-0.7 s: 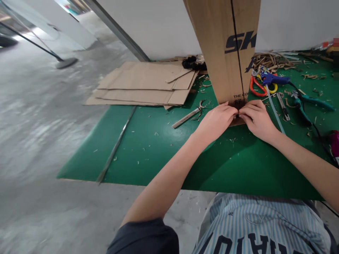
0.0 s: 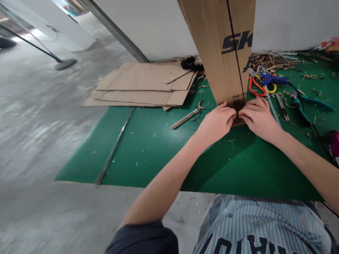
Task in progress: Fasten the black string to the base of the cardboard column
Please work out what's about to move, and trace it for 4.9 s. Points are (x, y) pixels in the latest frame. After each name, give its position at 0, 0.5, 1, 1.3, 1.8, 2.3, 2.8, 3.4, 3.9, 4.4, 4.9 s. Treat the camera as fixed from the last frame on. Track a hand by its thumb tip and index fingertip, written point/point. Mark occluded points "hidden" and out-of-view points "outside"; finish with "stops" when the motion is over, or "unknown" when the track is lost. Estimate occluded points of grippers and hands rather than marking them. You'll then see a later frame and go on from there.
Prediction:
black string: (236, 53) (241, 54) (242, 55) (241, 53) (227, 54) (231, 53) (230, 53) (227, 53) (232, 51) (231, 52) (230, 52)
left hand: (233, 115)/(235, 122) (230, 115)/(230, 120) (230, 116)/(228, 120) (230, 116)/(227, 122) (233, 120)/(237, 115) (233, 117)/(234, 121) (233, 124)/(233, 126) (234, 123)/(238, 116) (238, 107)/(234, 118) (237, 104)/(236, 114) (238, 102)/(237, 112)
right hand: (241, 114)/(238, 120) (247, 118)/(239, 123) (245, 120)/(240, 127) (245, 121)/(240, 126) (249, 115)/(238, 109) (244, 118)/(240, 116) (243, 119)/(240, 116) (242, 121)/(242, 122) (243, 122)/(233, 118) (240, 124)/(232, 123) (241, 125)/(233, 124)

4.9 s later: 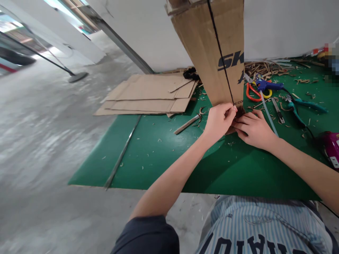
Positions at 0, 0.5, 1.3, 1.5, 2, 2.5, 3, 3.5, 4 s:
blue hot glue gun: (266, 86) (264, 85) (269, 82) (276, 96) (263, 138) (261, 138) (260, 139) (259, 138) (268, 139)
left hand: (234, 108)/(234, 117) (232, 124)/(235, 123) (230, 127)/(231, 125) (230, 122)/(229, 126) (228, 126)/(230, 121) stops
right hand: (238, 128)/(231, 128) (265, 91)/(259, 84) (272, 88)/(275, 78) (272, 103)/(274, 91) (262, 136)/(263, 131) (262, 136)/(263, 131) (261, 136)/(261, 131) (264, 135)/(259, 129) (271, 131)/(265, 127)

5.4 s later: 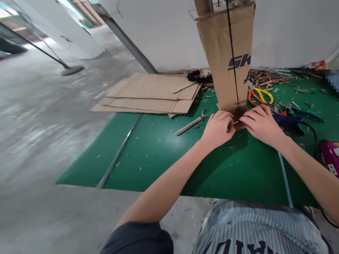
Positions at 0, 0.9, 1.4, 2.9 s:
right hand: (246, 122)/(239, 121) (243, 122)/(237, 123) (244, 122)/(239, 124) (245, 121)/(247, 126)

